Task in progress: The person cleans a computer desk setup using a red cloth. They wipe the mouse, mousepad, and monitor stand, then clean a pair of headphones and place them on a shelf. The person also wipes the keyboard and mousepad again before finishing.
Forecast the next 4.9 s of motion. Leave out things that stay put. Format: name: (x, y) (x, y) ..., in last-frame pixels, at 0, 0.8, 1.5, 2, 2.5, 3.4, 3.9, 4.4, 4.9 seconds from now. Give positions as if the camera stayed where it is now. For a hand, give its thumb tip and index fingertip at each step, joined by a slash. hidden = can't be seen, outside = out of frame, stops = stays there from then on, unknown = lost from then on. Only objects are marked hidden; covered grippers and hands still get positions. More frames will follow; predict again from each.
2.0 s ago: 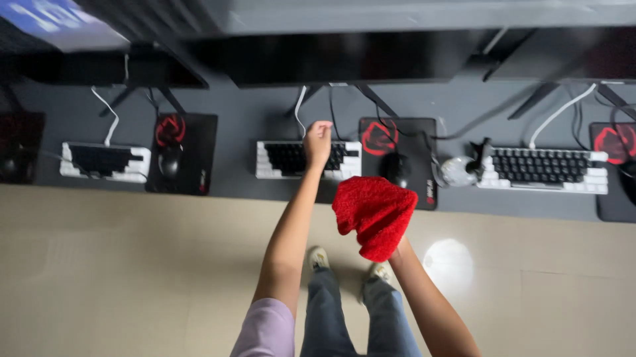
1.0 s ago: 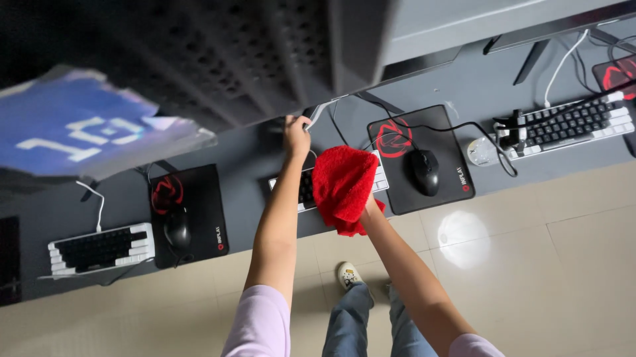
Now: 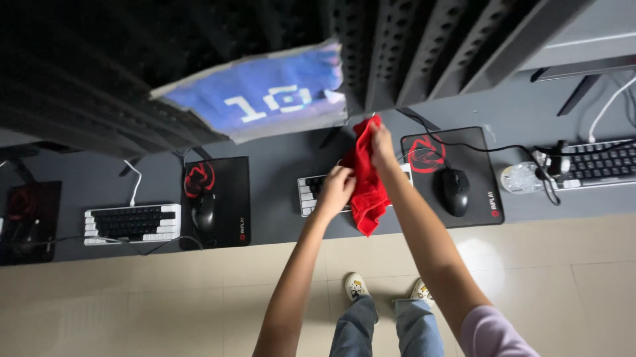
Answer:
red cloth: (367, 180) (364, 201) (366, 192) (372, 192) (347, 203) (351, 191) (386, 199) (395, 196) (407, 211)
white and black keyboard: (353, 190) (353, 190) (353, 190) (353, 190) (349, 213) (317, 209) (322, 211) (344, 215) (375, 208)
white keyboard cable: (370, 121) (352, 146) (336, 132) (320, 144) stops
left hand: (354, 178)/(352, 173) (348, 119)/(350, 116) (337, 140)/(339, 139) (315, 148)/(315, 141) (286, 206)/(293, 197) (317, 196)/(301, 182) (332, 205)/(310, 185) (332, 206)/(309, 184) (366, 205)/(365, 171)
right hand: (370, 120)/(366, 120) (347, 173)/(347, 164) (349, 164)/(350, 160) (353, 175)/(359, 167) (313, 220)/(305, 202) (315, 207)/(306, 187) (353, 201)/(360, 187) (372, 188)/(384, 172) (395, 218)/(390, 209)

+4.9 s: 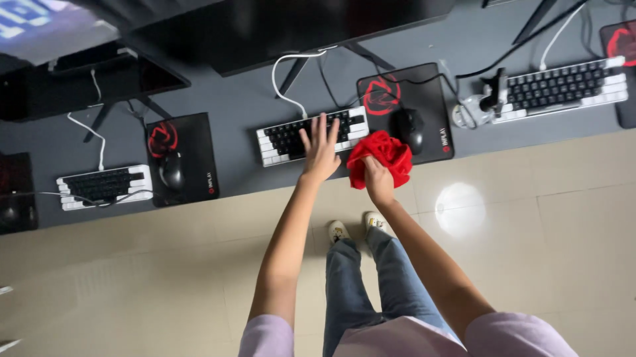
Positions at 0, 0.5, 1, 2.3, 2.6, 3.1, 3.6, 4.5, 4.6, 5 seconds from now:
red cloth: (380, 159) (375, 176) (297, 170) (294, 185) (312, 169) (328, 172) (320, 161) (348, 165) (352, 165) (388, 188)
white and black keyboard: (312, 137) (304, 155) (275, 194) (252, 209) (261, 201) (267, 194) (262, 190) (318, 164) (325, 158) (329, 166)
left hand: (338, 156)/(334, 120) (334, 171)/(346, 124) (319, 202)/(284, 154) (244, 205)/(225, 182) (238, 206)/(217, 184) (225, 205)/(210, 183) (228, 201)/(211, 183) (346, 183)/(299, 138) (352, 182)/(307, 130) (349, 184)/(350, 125)
right hand: (368, 167)/(362, 158) (380, 177)/(378, 171) (289, 168)/(280, 148) (285, 211)/(281, 183) (305, 181)/(302, 161) (323, 195)/(321, 179) (303, 186)/(299, 169) (354, 162)/(352, 148) (364, 163)/(361, 149) (416, 177)/(399, 166)

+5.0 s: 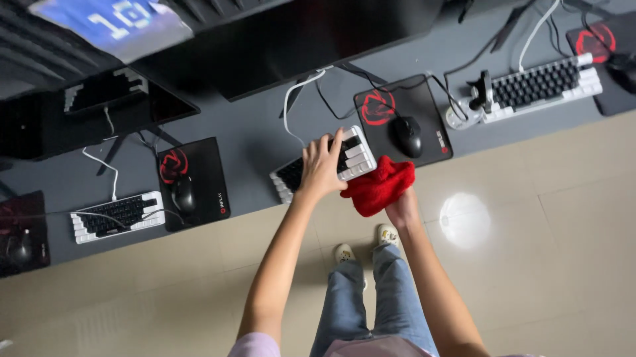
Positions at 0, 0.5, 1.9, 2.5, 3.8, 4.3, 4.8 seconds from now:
red cloth: (381, 185) (393, 198) (531, 192) (588, 155) (506, 113) (509, 96) (518, 98)
white and black keyboard: (323, 165) (322, 158) (170, 192) stops
white and black keyboard: hidden hidden (527, 91) (527, 91) (538, 93) (507, 99) (512, 95)
left hand: (344, 184)/(338, 128) (346, 174)/(357, 127) (501, 165)/(501, 161) (567, 130)/(570, 122) (492, 118)/(468, 118) (460, 123)/(443, 126) (466, 121)/(449, 122)
right hand: (404, 171)/(388, 163) (430, 193)/(411, 184) (560, 190)/(531, 176) (635, 141)/(603, 131) (487, 131)/(476, 112) (503, 120)/(487, 102) (489, 110)/(479, 96)

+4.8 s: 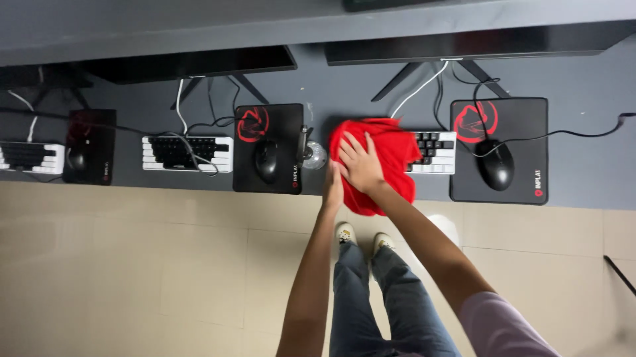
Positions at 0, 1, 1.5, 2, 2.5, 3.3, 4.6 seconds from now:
red cloth: (375, 164) (398, 170) (370, 159) (425, 169) (423, 154) (465, 221) (401, 163)
white and black keyboard: (395, 152) (369, 162) (376, 158) (383, 165) (371, 158) (413, 169) (362, 163)
left hand: (334, 163)/(332, 155) (342, 171)/(319, 158) (336, 171)/(314, 157) (386, 186)/(377, 155) (392, 180)/(390, 140) (406, 197)/(411, 131) (351, 174)/(345, 126)
right hand: (337, 166)/(339, 147) (362, 182)/(366, 170) (340, 167)/(345, 151) (412, 165)/(424, 149) (402, 185)/(414, 168) (474, 223)/(469, 197) (386, 163)/(394, 140)

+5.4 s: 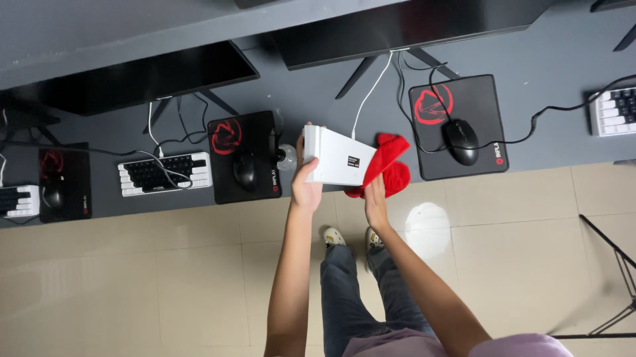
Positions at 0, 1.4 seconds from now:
red cloth: (386, 169) (404, 164)
white and black keyboard: (340, 159) (355, 157)
left hand: (315, 163)/(309, 125) (387, 182)/(398, 127)
right hand: (368, 183)/(371, 166) (415, 137)/(414, 132)

